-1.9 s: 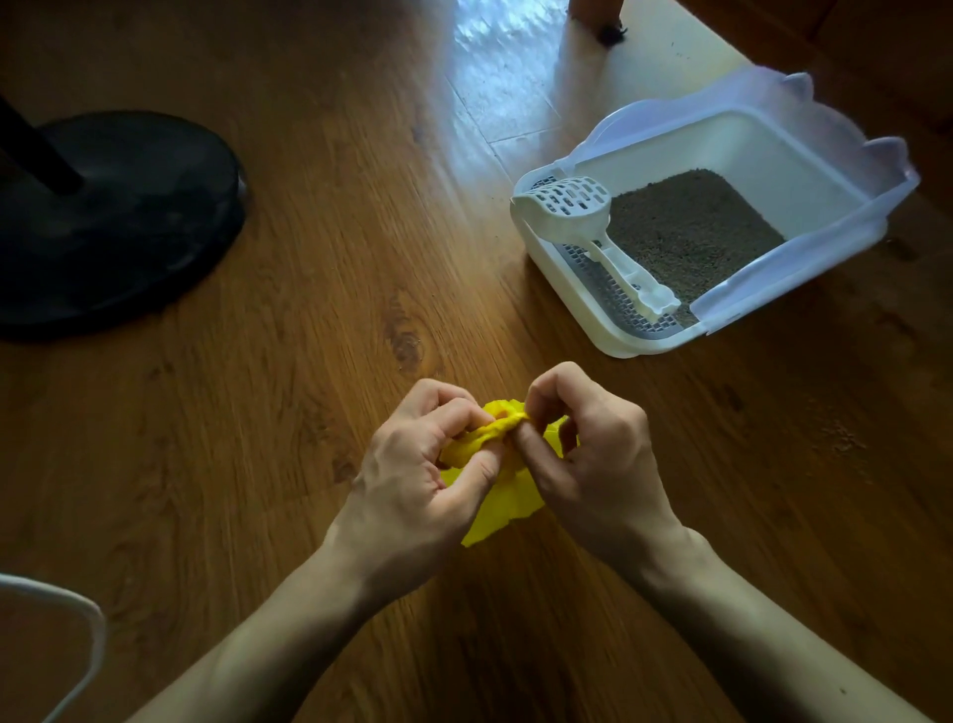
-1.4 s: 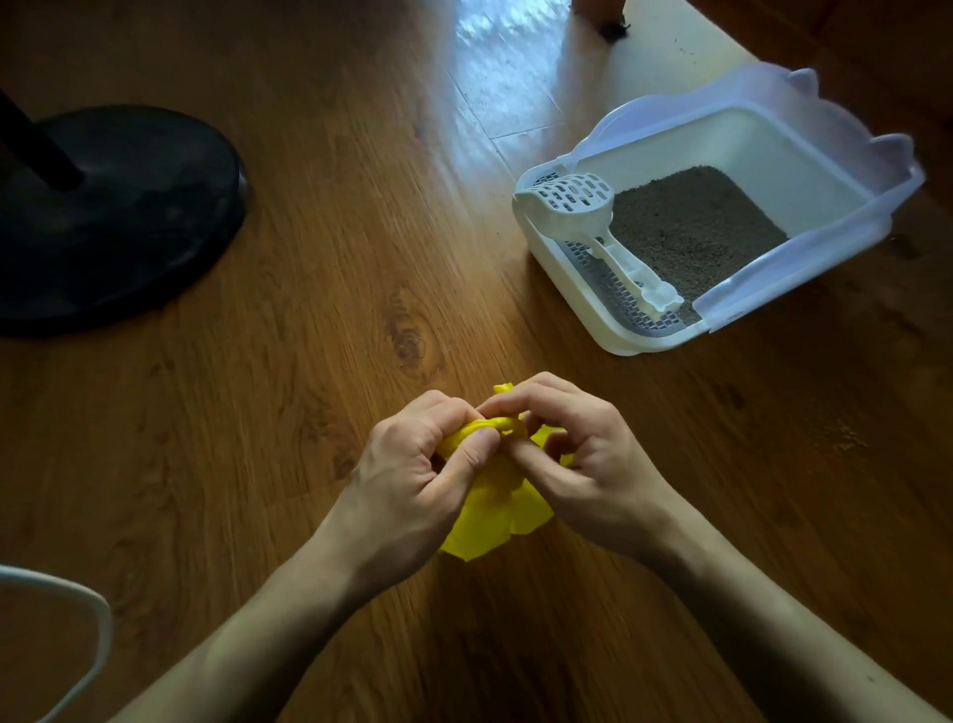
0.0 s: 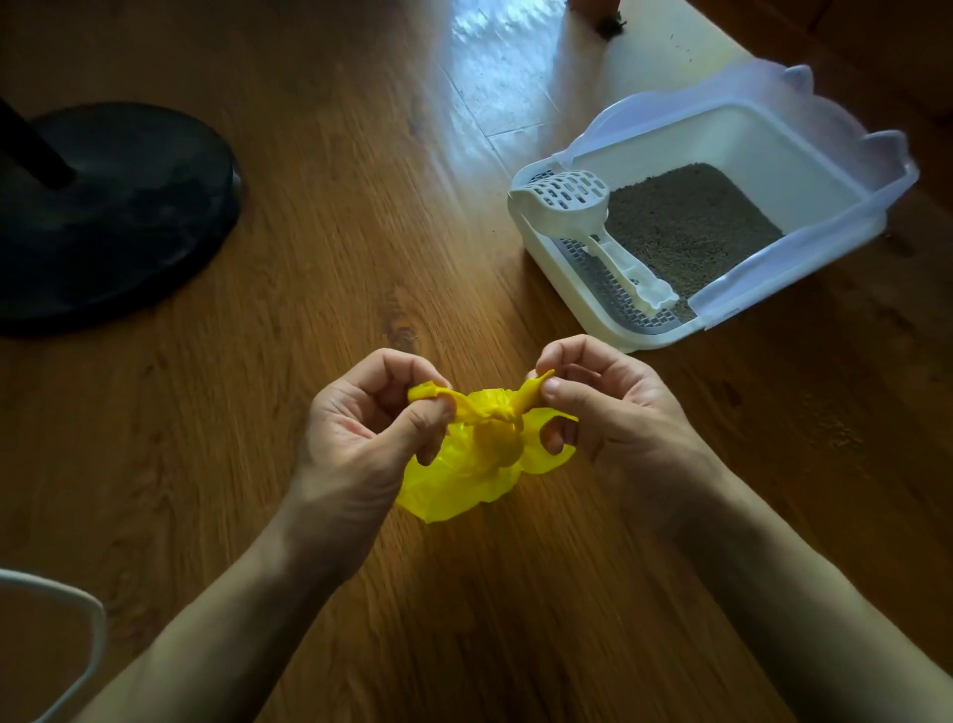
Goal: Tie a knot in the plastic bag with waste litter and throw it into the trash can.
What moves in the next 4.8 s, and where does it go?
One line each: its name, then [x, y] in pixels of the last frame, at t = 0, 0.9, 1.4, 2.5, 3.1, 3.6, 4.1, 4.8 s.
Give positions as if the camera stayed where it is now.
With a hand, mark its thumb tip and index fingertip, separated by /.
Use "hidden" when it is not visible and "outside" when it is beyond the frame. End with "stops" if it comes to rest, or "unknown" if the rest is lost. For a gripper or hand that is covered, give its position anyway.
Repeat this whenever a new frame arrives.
yellow plastic waste bag: [479, 452] [479, 464] [479, 463] [512, 454] [494, 487] [483, 481] [483, 464] hidden
left hand: [454, 408]/[455, 396] [436, 403]/[449, 401] [438, 406]/[448, 391] [496, 434]/[513, 364] [509, 453]/[512, 430] [481, 442]/[480, 443] [485, 406]/[483, 416] unknown
right hand: [536, 387]/[537, 374] [516, 414]/[514, 378] [520, 393]/[509, 380] [480, 412]/[486, 334] [500, 416]/[478, 328] [489, 433]/[485, 431] [489, 412]/[484, 427] unknown

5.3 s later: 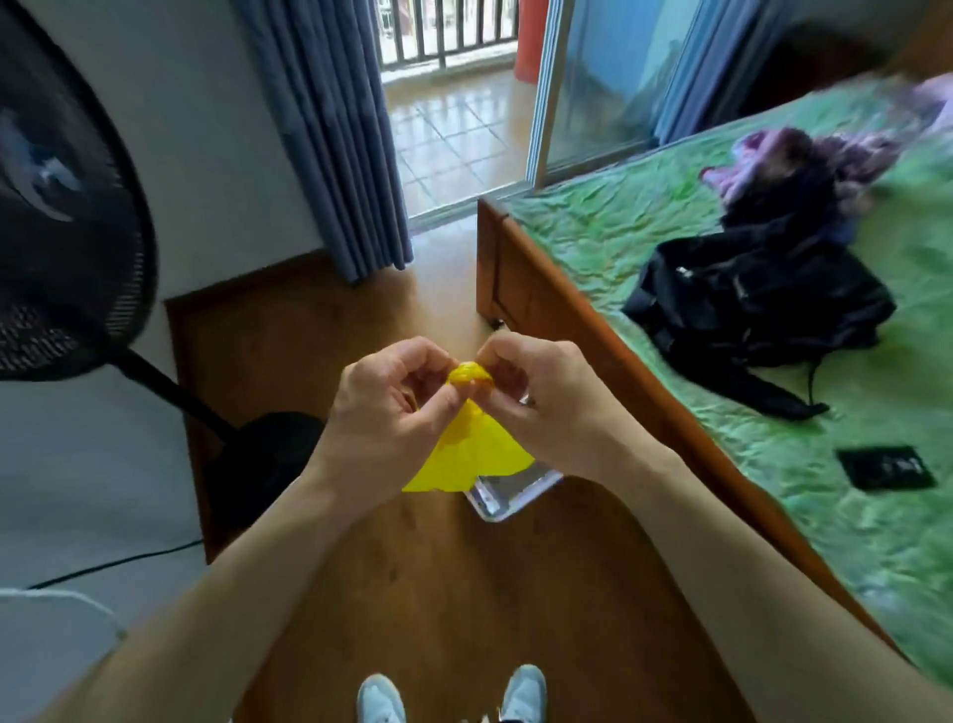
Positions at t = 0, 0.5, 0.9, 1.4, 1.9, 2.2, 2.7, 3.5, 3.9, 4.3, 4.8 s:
yellow plastic waste bag: [469, 440] [465, 434] [582, 379] [803, 525] outside hidden hidden hidden outside outside outside
left hand: [469, 379]/[459, 387] [476, 327]/[464, 340] [634, 256]/[617, 270] [894, 466]/[862, 461] unknown
right hand: [475, 386]/[480, 387] [489, 335]/[507, 333] [636, 267]/[650, 274] [929, 488]/[950, 506] unknown

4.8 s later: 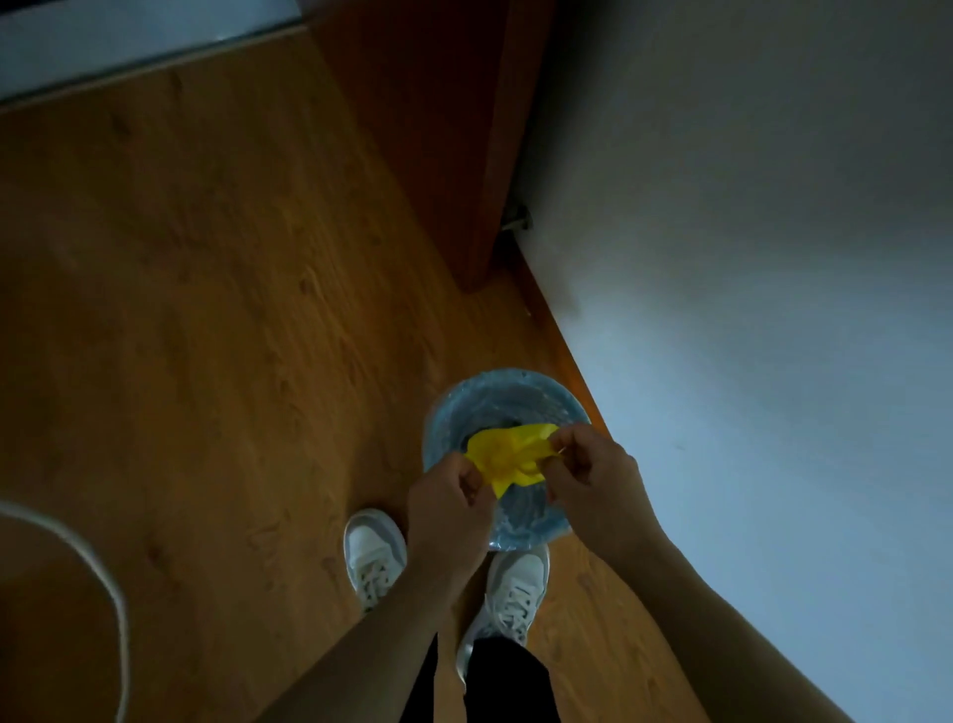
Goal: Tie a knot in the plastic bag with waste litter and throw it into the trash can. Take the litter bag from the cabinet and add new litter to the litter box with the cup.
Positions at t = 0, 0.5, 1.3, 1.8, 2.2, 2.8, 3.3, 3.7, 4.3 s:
yellow plastic waste bag: [511, 453] [496, 413] [491, 448] [491, 448] [491, 448] hidden hidden hidden hidden
left hand: [486, 489]/[484, 488] [476, 457]/[475, 446] [308, 192]/[280, 185] unknown
right hand: [549, 458]/[544, 454] [541, 442]/[538, 415] unknown

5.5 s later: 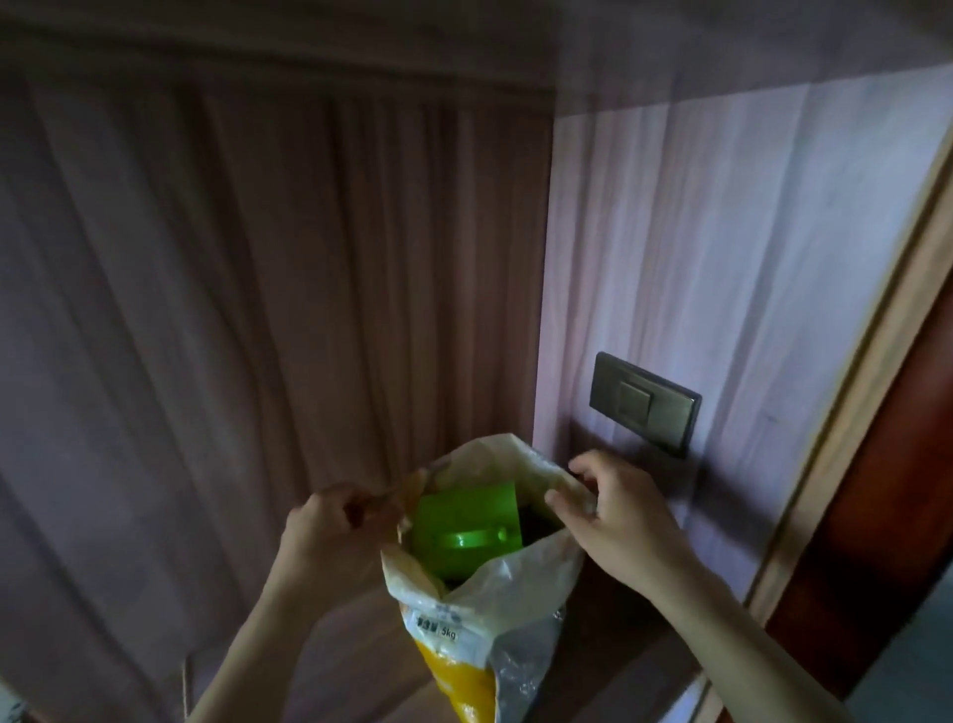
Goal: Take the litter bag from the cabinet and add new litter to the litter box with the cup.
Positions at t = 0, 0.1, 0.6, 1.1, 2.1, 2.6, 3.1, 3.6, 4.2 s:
white and yellow litter bag: [484, 589] [484, 583] [485, 589] [463, 622] outside hidden hidden hidden hidden
green plastic cup: [466, 529] [468, 526] [470, 532] [434, 585] outside hidden hidden hidden hidden
left hand: [404, 494]/[378, 530] [404, 493]/[374, 535] [394, 526]/[383, 569] [358, 560]/[342, 627] unknown
right hand: [546, 494]/[566, 475] [549, 494]/[570, 486] [560, 508]/[583, 536] [519, 530]/[537, 571] outside unknown

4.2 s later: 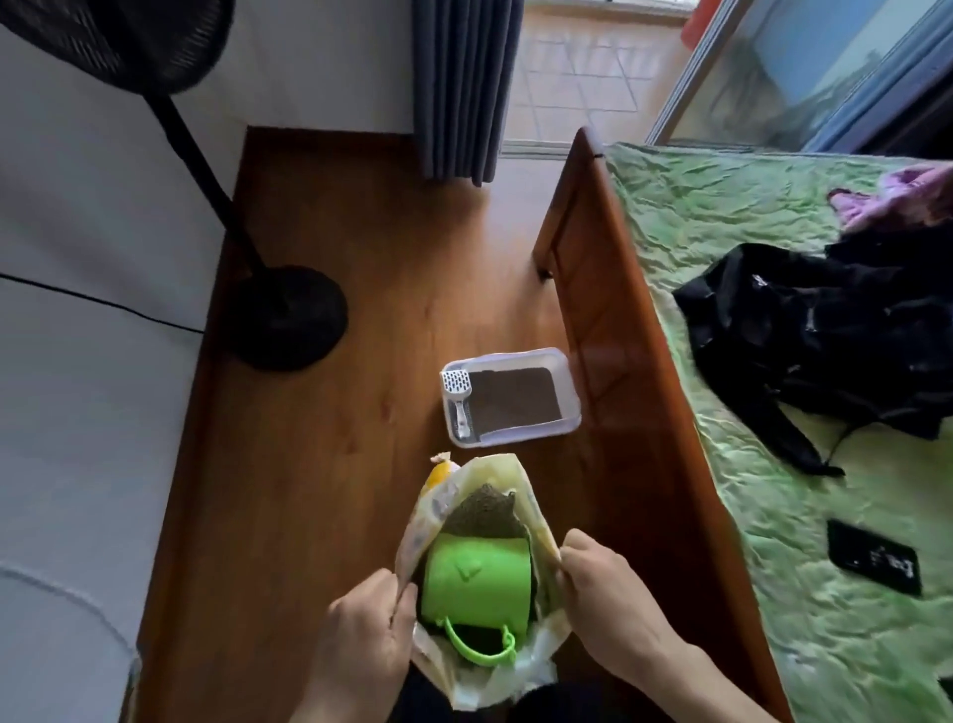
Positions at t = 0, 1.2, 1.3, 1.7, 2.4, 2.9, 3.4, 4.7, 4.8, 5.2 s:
white and yellow litter bag: [479, 581] [437, 471] [435, 463] [423, 444] [425, 454] stops
green plastic cup: [478, 586] [437, 473] [435, 465] [421, 443] [423, 449] [421, 450] [429, 451] [425, 442] [426, 436] [427, 444]
left hand: [410, 586]/[381, 622] [402, 478]/[402, 494] [400, 469]/[399, 485] [395, 443]/[386, 461] [396, 457]/[389, 471] [401, 450]/[396, 451] [400, 453]/[397, 454] [411, 465]/[399, 454] stops
right hand: [553, 564]/[568, 594] [470, 458]/[477, 470] [467, 450]/[474, 462] [446, 427]/[457, 436] [449, 441]/[460, 443] [426, 464]/[425, 457] [444, 444]/[441, 445] [423, 447]/[427, 442] [423, 449]/[427, 445] [427, 464]/[428, 461]

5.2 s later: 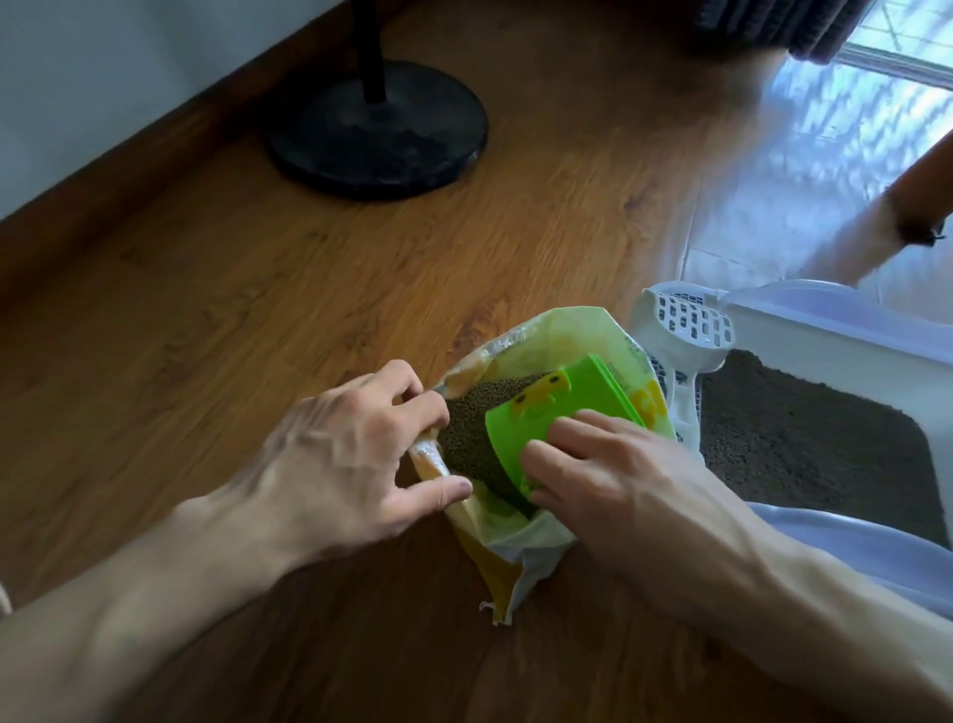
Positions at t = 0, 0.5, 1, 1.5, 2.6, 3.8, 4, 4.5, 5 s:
white and yellow litter bag: [529, 455] [532, 456] [530, 465] [538, 470] [559, 458] [547, 457] [547, 464] [527, 462] [543, 465]
green plastic cup: [563, 425] [532, 417] [560, 423] [599, 388] [898, 377] [944, 408] [874, 353] [566, 413] [527, 444]
left hand: [479, 489]/[447, 431] [482, 486]/[449, 436] [481, 488]/[447, 435] [489, 491]/[453, 436] [547, 533]/[508, 430] [481, 580]/[464, 469] [503, 548]/[480, 453] [425, 490]/[449, 480] [446, 489]/[462, 480]
right hand: [530, 501]/[543, 489] [477, 486]/[513, 461] [597, 403]/[632, 448] [686, 422]/[673, 458] [931, 378]/outside [902, 431]/outside [883, 371]/[926, 392] [545, 480]/[574, 468] [522, 439]/[549, 450]

